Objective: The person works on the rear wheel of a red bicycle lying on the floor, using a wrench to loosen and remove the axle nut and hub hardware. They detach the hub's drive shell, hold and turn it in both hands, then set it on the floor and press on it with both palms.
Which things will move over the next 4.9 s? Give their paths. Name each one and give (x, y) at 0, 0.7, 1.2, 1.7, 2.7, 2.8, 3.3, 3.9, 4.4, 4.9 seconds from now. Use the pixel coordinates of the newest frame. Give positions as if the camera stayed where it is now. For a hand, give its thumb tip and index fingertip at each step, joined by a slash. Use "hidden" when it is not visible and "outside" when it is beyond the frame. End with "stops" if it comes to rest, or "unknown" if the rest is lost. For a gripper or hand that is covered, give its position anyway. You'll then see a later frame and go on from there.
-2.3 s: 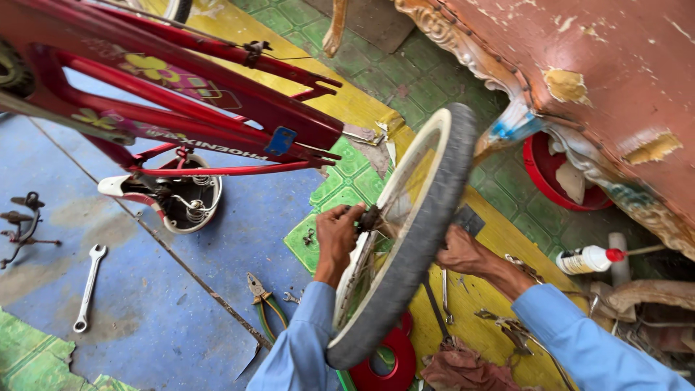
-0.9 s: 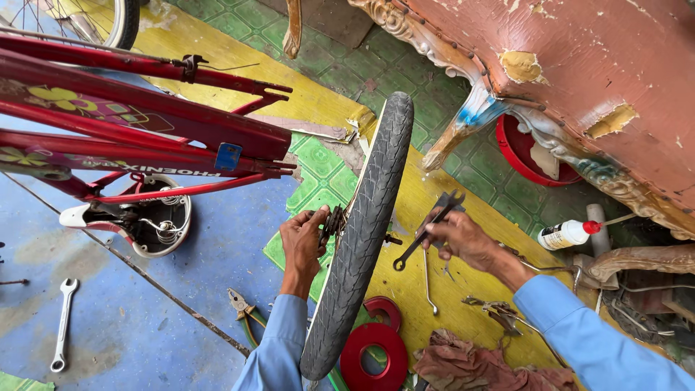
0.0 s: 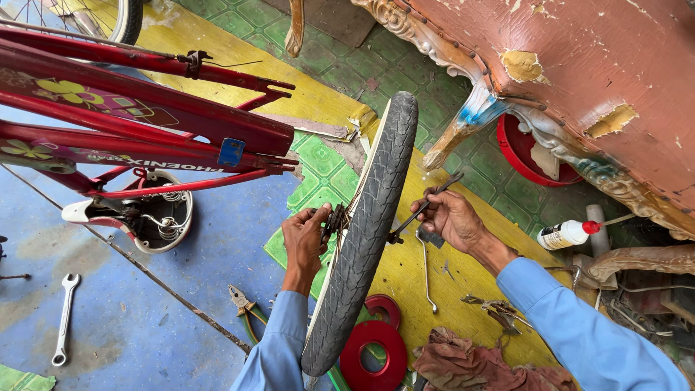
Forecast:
bicycle rear wheel with grey tyre: (362, 230) (362, 231) (362, 230) (363, 229) (355, 227) (349, 225) stops
black wrench: (426, 204) (417, 205) (415, 203) (418, 194) (415, 211) (407, 234) (376, 278) (387, 238) (384, 231) (407, 190)
right hand: (426, 188)/(421, 189) (407, 185)/(405, 191) (404, 185)/(403, 193) (410, 181)/(407, 187) (412, 220)/(408, 211) (408, 246)/(395, 236) (376, 306)/(361, 299) (389, 232)/(375, 244) (372, 213)/(373, 229) (402, 197)/(394, 188)

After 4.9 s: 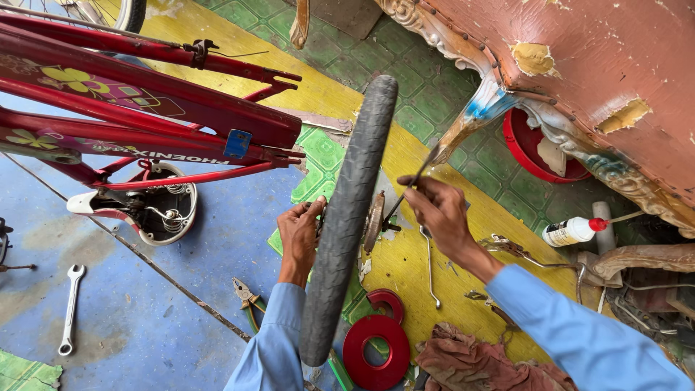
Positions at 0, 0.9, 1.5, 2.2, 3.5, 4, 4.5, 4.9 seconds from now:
bicycle rear wheel with grey tyre: (349, 219) (333, 217) (326, 223) (332, 227) (330, 227) (326, 226) stops
black wrench: (413, 185) (377, 248) (377, 230) (391, 239) (389, 210) (372, 271) (374, 232) (374, 231)
left hand: (321, 198)/(321, 212) (309, 194)/(316, 198) (301, 202)/(309, 200) (307, 205)/(316, 210) (311, 203)/(320, 207) (306, 204)/(315, 202) stops
right hand: (407, 192)/(399, 183) (378, 269)/(362, 274) (374, 214)/(373, 232) (399, 237)/(399, 259) (392, 205)/(383, 191) (386, 286)/(374, 294) (389, 228)/(376, 222) (370, 250)/(369, 227)

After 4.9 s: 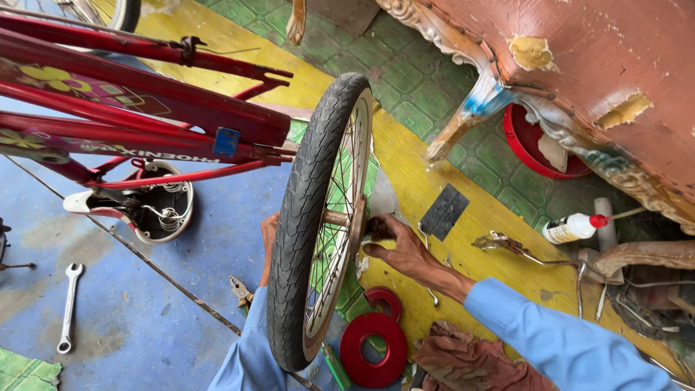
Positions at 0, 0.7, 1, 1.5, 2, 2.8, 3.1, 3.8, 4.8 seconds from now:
bicycle rear wheel with grey tyre: (320, 220) (333, 221) (342, 224) (351, 223) (346, 223) (344, 219) (352, 222) stops
black wrench: (371, 228) (413, 289) stops
left hand: (300, 202)/(307, 198) (309, 195)/(312, 208) (318, 199)/(317, 216) (324, 200)/(324, 214) (320, 198)/(322, 212) (318, 199)/(315, 219) (324, 197)/(322, 214) stops
right hand: (368, 247)/(367, 224) (405, 229)/(415, 239) (384, 217)/(384, 245) (391, 221)/(390, 238) (388, 219)/(383, 236) (387, 232)/(384, 233) (392, 224)/(386, 234) stops

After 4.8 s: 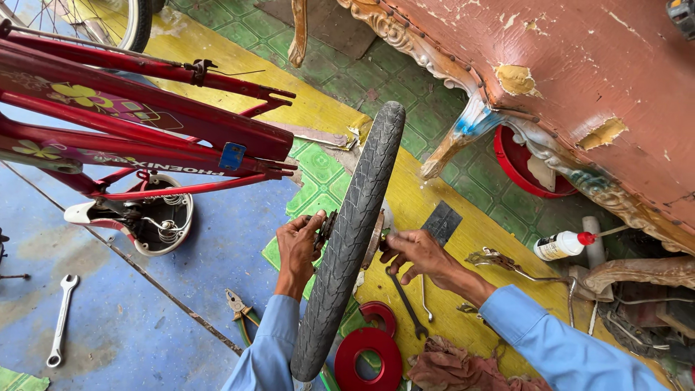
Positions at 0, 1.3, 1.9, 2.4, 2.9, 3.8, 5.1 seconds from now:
right hand: (389, 241)/(383, 251) (380, 246)/(382, 243) (377, 247)/(385, 241) (382, 250)/(389, 243) (383, 249)/(389, 247) (383, 248)/(393, 241) (384, 239)/(382, 251)

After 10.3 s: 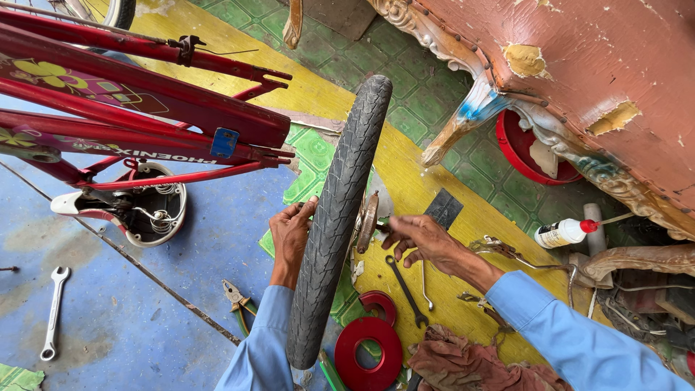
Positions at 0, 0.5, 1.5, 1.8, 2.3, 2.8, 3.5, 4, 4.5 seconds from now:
right hand: (392, 226)/(387, 236) (391, 232)/(391, 236) (390, 236)/(389, 229) (397, 215)/(387, 239) (393, 225)/(388, 235) (387, 235)/(388, 225) (389, 233)/(389, 225) (390, 230)/(388, 229) (401, 225)/(394, 217)

